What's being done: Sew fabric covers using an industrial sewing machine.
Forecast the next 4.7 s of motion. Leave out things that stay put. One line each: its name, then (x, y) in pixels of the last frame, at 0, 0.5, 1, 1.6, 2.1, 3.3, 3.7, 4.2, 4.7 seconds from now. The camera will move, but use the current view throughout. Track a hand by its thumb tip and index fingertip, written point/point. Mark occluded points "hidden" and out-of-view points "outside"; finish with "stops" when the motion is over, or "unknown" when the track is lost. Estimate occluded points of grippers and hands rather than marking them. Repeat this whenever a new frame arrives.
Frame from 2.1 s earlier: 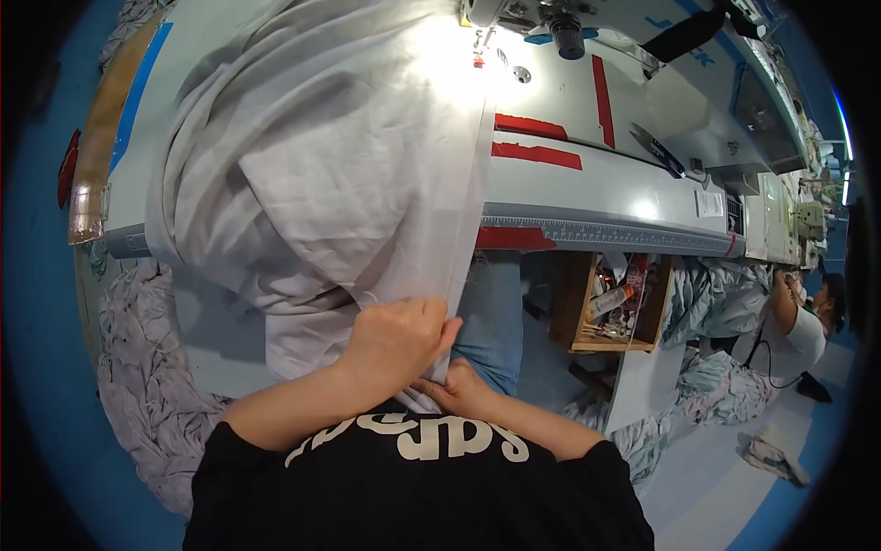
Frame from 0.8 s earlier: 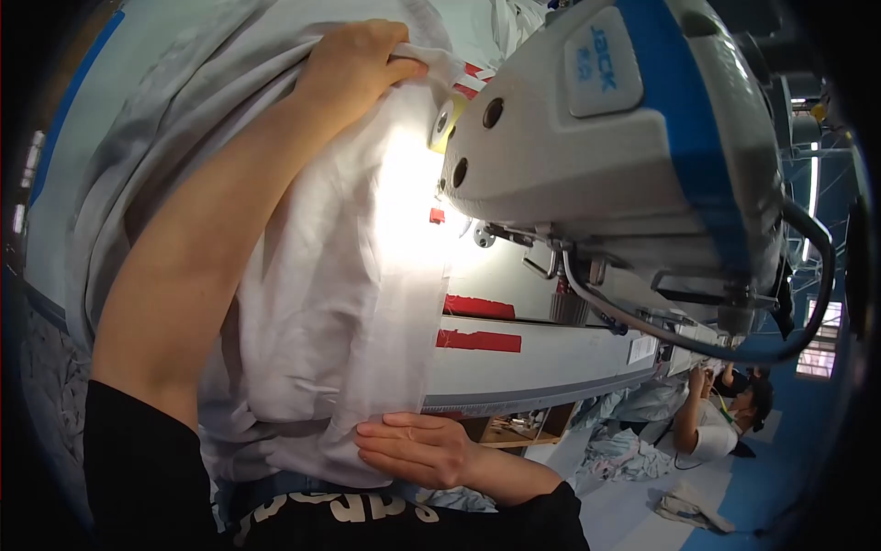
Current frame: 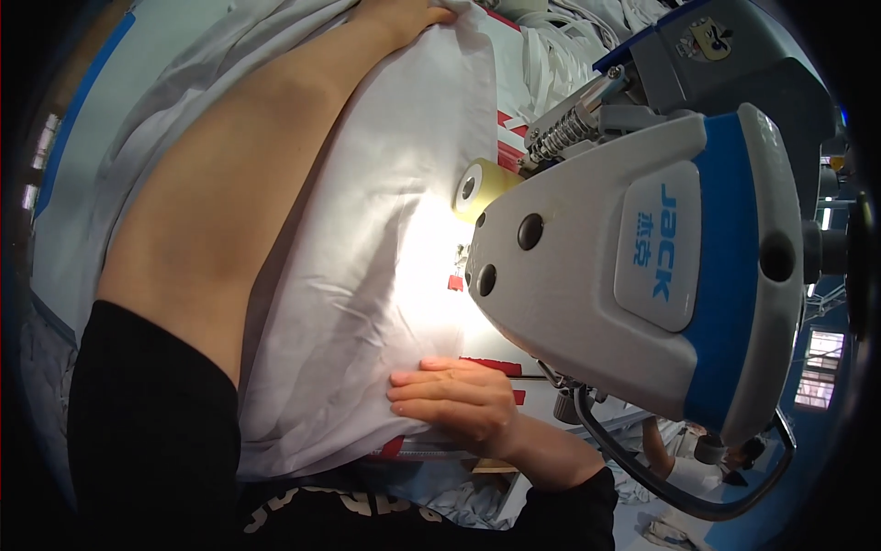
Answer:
pale lilac fabric cover: (351, 255) (271, 290) (271, 312) (285, 347) (281, 309) (343, 306) (349, 268) (355, 247) (295, 273)
left hand: (450, 19)/(428, 7) (199, 303)/(170, 250) (291, 55)/(281, 35) (227, 68)/(222, 35) (372, 462)/(361, 457) (444, 124)/(425, 93) (442, 63)/(431, 43) (445, 22)/(425, 12) (397, 20)/outside
right hand: (413, 419)/(400, 410) (428, 377)/(412, 379) (249, 516)/(231, 478) (372, 521)/(356, 474) (342, 506)/(327, 489) (400, 473)/(388, 464) (419, 441)/(404, 430) (436, 370)/(427, 354) (607, 369)/(614, 364)

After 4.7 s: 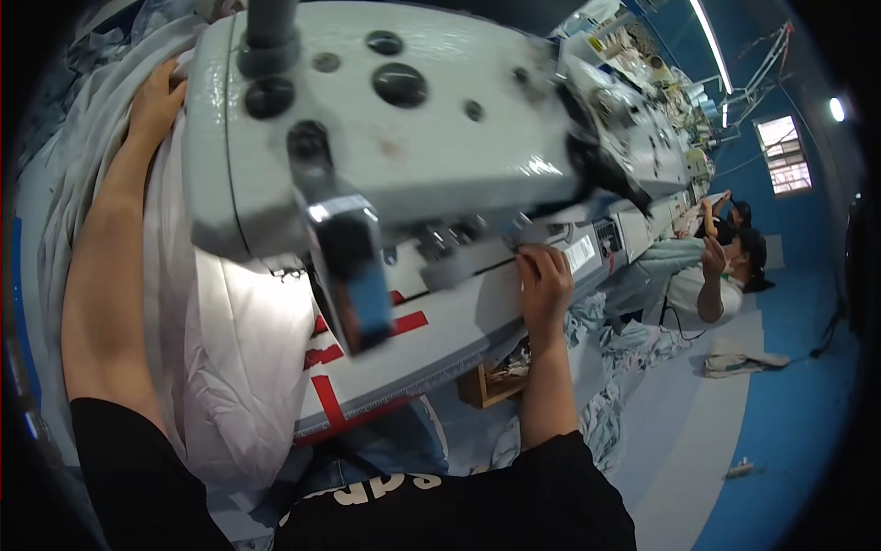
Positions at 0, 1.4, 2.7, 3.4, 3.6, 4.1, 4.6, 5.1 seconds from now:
pale lilac fabric cover: (213, 331) outside (173, 441) (170, 489) (168, 483) (166, 532) (157, 512) (138, 445)

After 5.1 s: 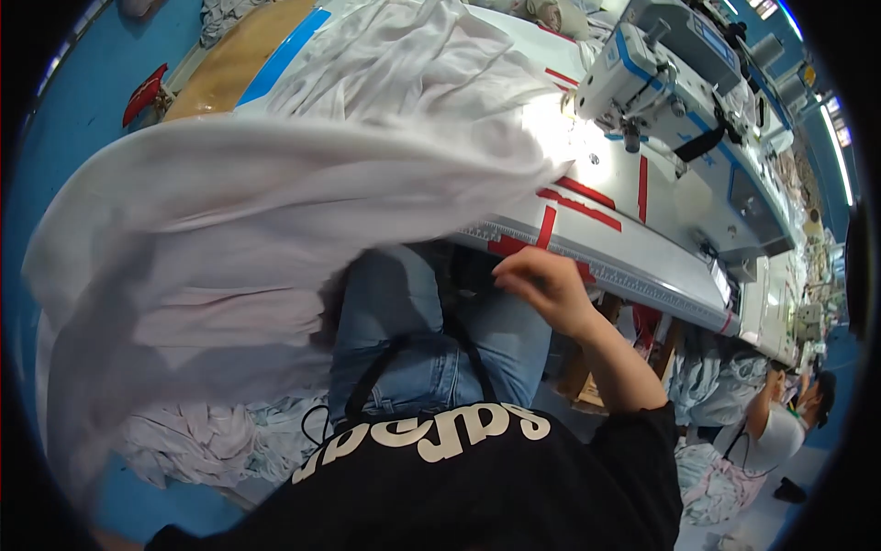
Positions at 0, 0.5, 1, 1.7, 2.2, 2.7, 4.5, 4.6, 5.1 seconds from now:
pale lilac fabric cover: (303, 200) (359, 268) (367, 245) (381, 250) (454, 206) (484, 162) (429, 187) (418, 178) (451, 181)
left hand: (99, 316)/(104, 299) (72, 399)/(70, 382) (71, 409)/(66, 393) (64, 364)/(55, 347) (416, 123)/(425, 110) (440, 60)/(444, 55) (29, 336)/(35, 321) unknown
right hand: (506, 283)/(501, 273) (461, 317)/(444, 303) (458, 322)/(441, 297) (484, 360)/(475, 353) (498, 397)/(494, 387) (512, 354)/(510, 345) (536, 259)/(534, 252) (528, 246)/(523, 239) (540, 351)/(542, 345)

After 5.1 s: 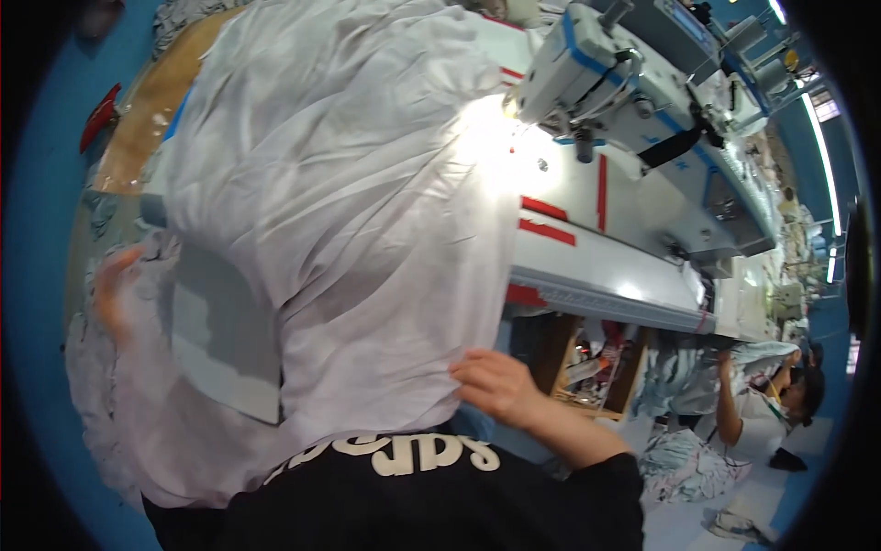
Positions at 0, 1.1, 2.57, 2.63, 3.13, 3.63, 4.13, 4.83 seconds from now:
pale lilac fabric cover: (351, 214) (422, 151) (330, 159) (325, 163) (254, 239) (326, 266) (397, 200) (410, 165)
left hand: (104, 289)/(110, 274) (353, 32)/(352, 29) unknown
right hand: (463, 395)/(464, 390) (487, 326)/(482, 316) (385, 299)/(387, 283) (307, 344)/(309, 336) (382, 346)/(358, 338) (479, 404)/(479, 400) (480, 407)/(481, 400) (480, 340)/(487, 330)

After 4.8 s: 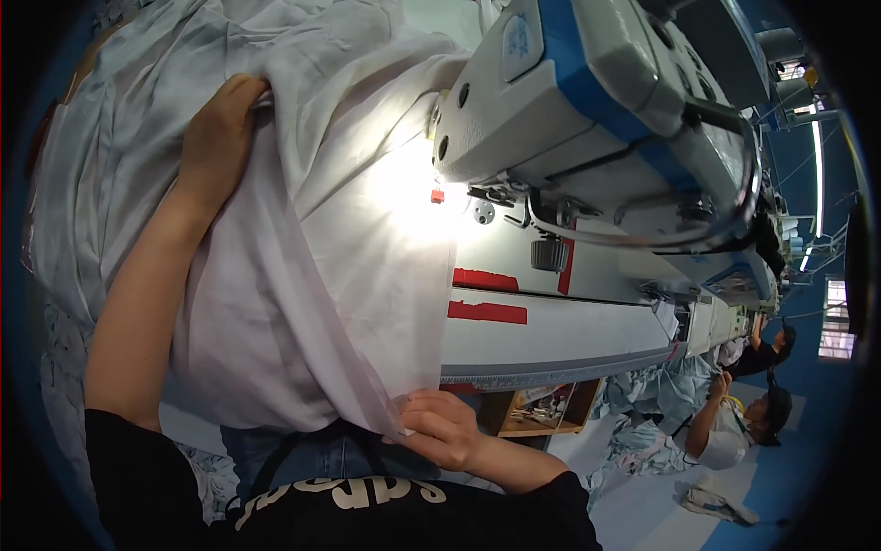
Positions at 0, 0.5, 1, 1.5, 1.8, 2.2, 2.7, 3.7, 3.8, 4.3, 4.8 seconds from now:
pale lilac fabric cover: (282, 220) (300, 186) (291, 174) (248, 367) outside outside (284, 379) (325, 226) (326, 225) (309, 249) (314, 244)
left hand: (248, 103)/(265, 84) (271, 52)/(288, 35) (276, 29)/(290, 14) (352, 548)/(362, 540) outside outside (314, 243)/(286, 210) (329, 59)/(316, 46) (331, 54)/(319, 43) (338, 22)/(314, 18) (340, 15)/(318, 9)
right hand: (389, 436)/(396, 428) (404, 381)/(407, 365) (414, 315)/(420, 296) (412, 275)/(421, 228) (361, 514)/(354, 510) outside (387, 490)/(381, 492) (403, 438)/(396, 431) (405, 436)/(398, 429) (411, 402)/(398, 404) (416, 387)/(409, 386)

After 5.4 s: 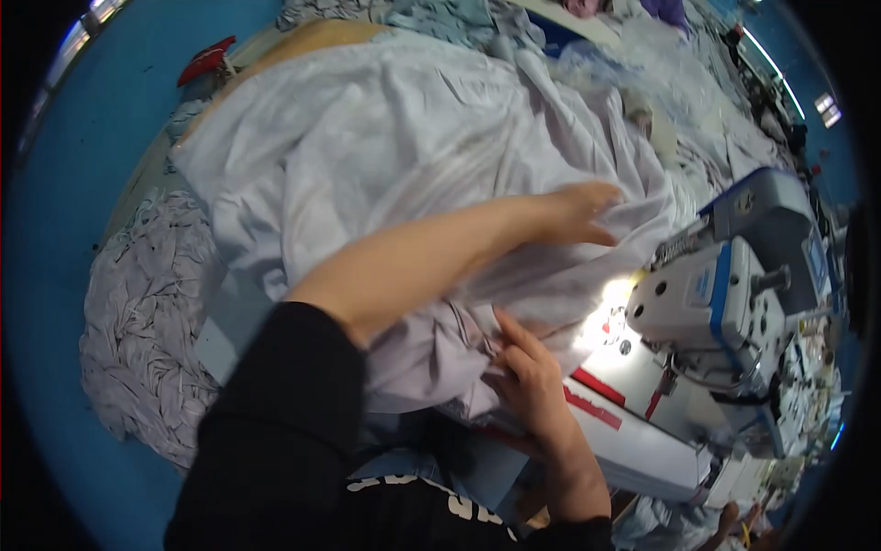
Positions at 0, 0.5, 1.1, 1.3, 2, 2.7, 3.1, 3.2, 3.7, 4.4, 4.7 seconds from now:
pale lilac fabric cover: (420, 193) (414, 193) (451, 212) (462, 203) (591, 302) (530, 271) (548, 282) (550, 308) stops
small white care label: hidden hidden hidden hidden hidden (699, 442) (701, 448) (704, 451) (596, 449) (555, 447) (550, 463)
left hand: (607, 243)/(620, 196) (354, 326)/(350, 284) (170, 176)/(166, 140) outside (515, 365)/(549, 322) (489, 374)/(514, 335) (489, 367)/(530, 350) (498, 382)/(536, 360) (578, 451)/(577, 449) (547, 444)/(529, 456) (549, 460)/(527, 467)
right hand: (489, 373)/(500, 365) (509, 383)/(517, 374) (507, 424)/(513, 417) (510, 446)/(515, 447) (502, 450)/(511, 445) (695, 446)/(698, 445) (695, 452)/(697, 454) (698, 459)/(701, 461) (582, 484)/(614, 475) (535, 469)/(542, 461) (547, 474)/(551, 469)

